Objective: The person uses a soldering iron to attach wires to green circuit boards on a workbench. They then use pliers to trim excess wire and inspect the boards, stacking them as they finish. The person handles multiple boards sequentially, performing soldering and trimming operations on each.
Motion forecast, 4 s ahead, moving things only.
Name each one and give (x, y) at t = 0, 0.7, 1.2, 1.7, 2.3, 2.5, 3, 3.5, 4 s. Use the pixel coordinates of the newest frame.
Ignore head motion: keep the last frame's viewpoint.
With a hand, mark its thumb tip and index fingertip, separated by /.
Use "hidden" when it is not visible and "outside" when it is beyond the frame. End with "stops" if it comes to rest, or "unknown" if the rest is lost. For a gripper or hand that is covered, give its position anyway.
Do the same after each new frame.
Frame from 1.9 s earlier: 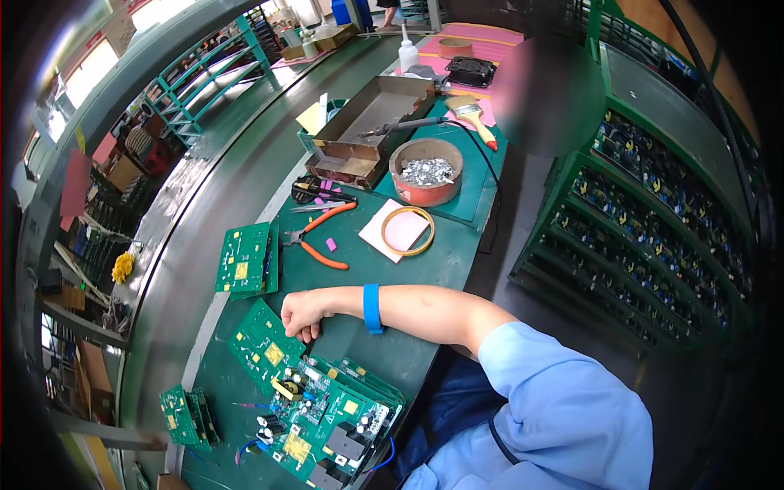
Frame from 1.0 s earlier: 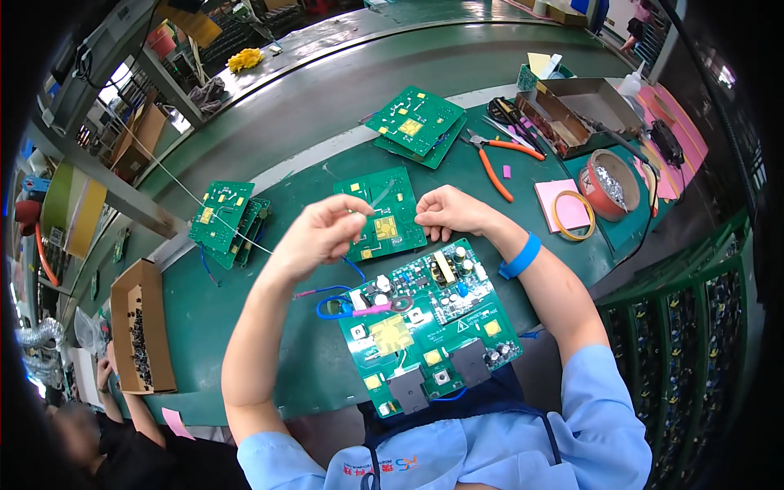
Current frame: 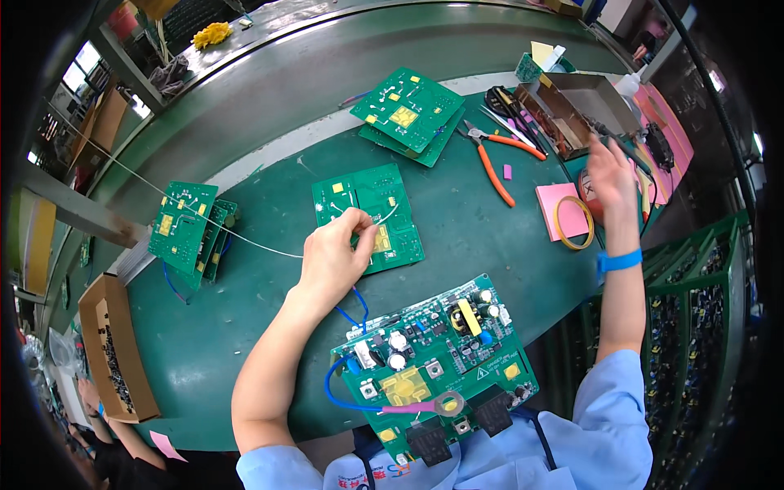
soldering iron: (620, 145) (629, 144) (617, 153) (521, 200) (497, 199) (496, 203) (496, 206) (513, 196) hidden
thin silver solder wire: (272, 251) (277, 252) (278, 255) (279, 257) (282, 257) (282, 257) (282, 254) (226, 299) (245, 322)
left hand: (371, 233)/(365, 229) (379, 245)/(370, 242) (381, 245)/(377, 231) (382, 243)/(377, 231) (381, 238)/(378, 226) (381, 240)/(378, 227) (381, 241)/(376, 230) (317, 274)/(306, 272) (341, 183)/(331, 167)
right hand: (612, 141)/(594, 134) (651, 152)/(636, 145) (626, 147)/(616, 143) (515, 188)/(513, 189) (480, 189)/(480, 193) (477, 196)/(478, 198) (481, 199)/(481, 200) (508, 184)/(504, 187) unknown

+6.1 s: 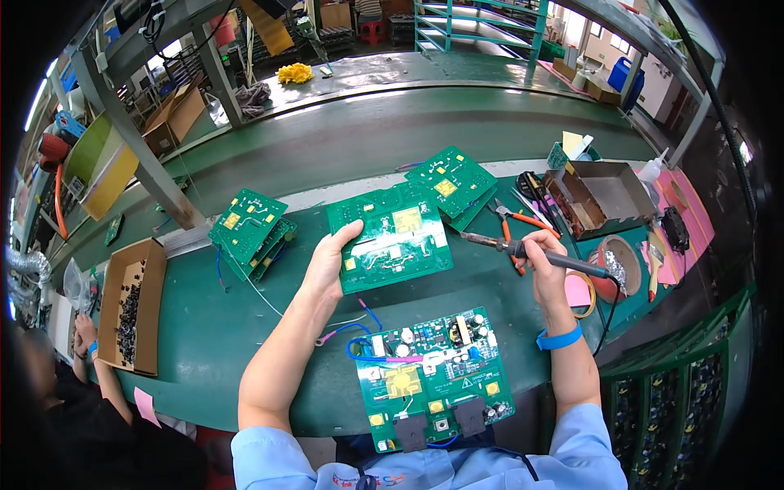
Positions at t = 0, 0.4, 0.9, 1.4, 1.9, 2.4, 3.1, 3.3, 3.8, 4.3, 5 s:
green circuit board: (390, 238) (383, 235) (381, 229) (381, 227) (382, 229) (380, 229) (373, 227) (371, 223) (367, 220) (373, 218) (386, 233)
soldering iron: (532, 252) (531, 251) (530, 251) (529, 251) (529, 254) (527, 254) (577, 239) (627, 235) (645, 228) (644, 230) (627, 225)
left hand: (358, 222)/(372, 221) (362, 223)/(364, 217) (353, 218)/(364, 214) (349, 214)/(364, 213) (351, 216)/(362, 213) (350, 216)/(361, 212) (346, 208)/(359, 207) (337, 203)/(357, 204) (332, 196)/(354, 199) (336, 199)/(356, 200) (324, 203)/(367, 203)
right hand: (528, 242)/(525, 242) (528, 241)/(526, 242) (528, 241)/(525, 242) (527, 242)/(524, 243) (525, 243)/(522, 244) (524, 243)/(522, 245) (583, 227)/(581, 229) (625, 221)/(630, 227) (662, 224)/(647, 223) (639, 219)/(620, 216) (454, 242)/(431, 235)

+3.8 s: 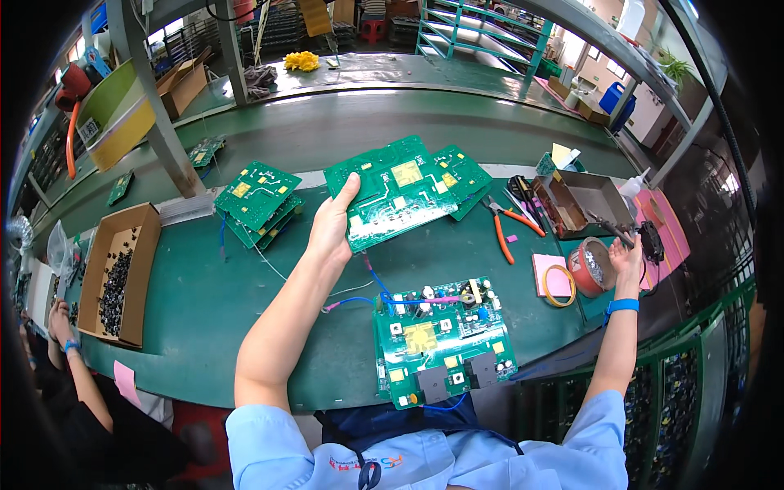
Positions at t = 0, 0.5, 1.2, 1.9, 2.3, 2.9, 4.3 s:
green circuit board: (391, 194) (394, 193) (400, 210) (408, 207) (411, 208) (429, 221) (429, 206)
soldering iron: (621, 235) (621, 234) (605, 229) stops
left hand: (354, 172)/(369, 178) (356, 175)/(371, 180) (342, 178)/(378, 185) (341, 173)/(381, 190) (384, 200)/(389, 199) (391, 230)/(414, 214) (401, 215)/(401, 202)
right hand: (638, 233)/(623, 231) (617, 224)/(599, 221) (457, 225)/(435, 218) (461, 222)/(441, 214) (464, 217)/(446, 210) (475, 213)/(452, 209) (480, 204)/(466, 191)

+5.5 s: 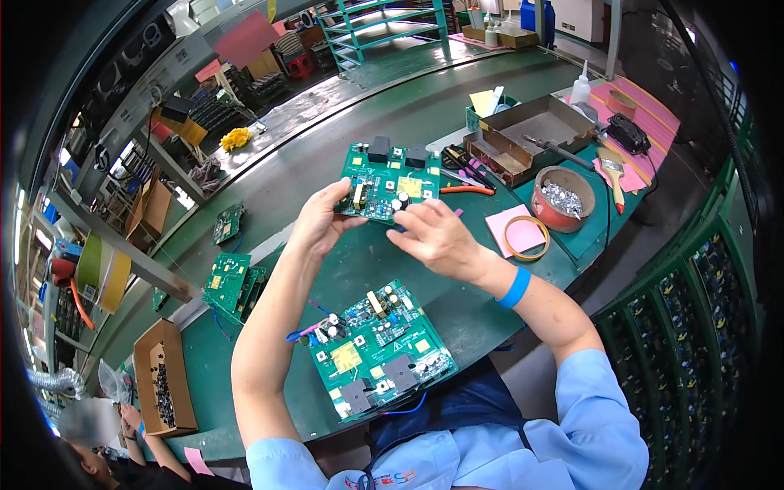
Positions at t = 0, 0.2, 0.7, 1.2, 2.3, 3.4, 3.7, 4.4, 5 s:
green circuit board: (388, 184) (388, 184) (400, 193) (401, 211) (406, 219) (402, 219) stops
soldering iron: (560, 152) (560, 152) (564, 149) (569, 188) (494, 247) (490, 247) (487, 248) (505, 246) (592, 237)
left hand: (345, 178)/(357, 185) (345, 176)/(356, 180) (355, 154)/(366, 162) (356, 168)/(365, 175) (372, 177)/(380, 186) (364, 179)/(374, 186) (365, 179)/(373, 187) (362, 183)/(372, 190) (347, 187)/(359, 191)
right hand: (413, 241)/(397, 233) (446, 236)/(436, 219) (587, 143)/(574, 146) (568, 176)/(564, 174) (483, 241)/(481, 237) (475, 241)/(472, 238) (470, 245)/(470, 240) (499, 236)/(494, 236) (583, 225)/(585, 217)

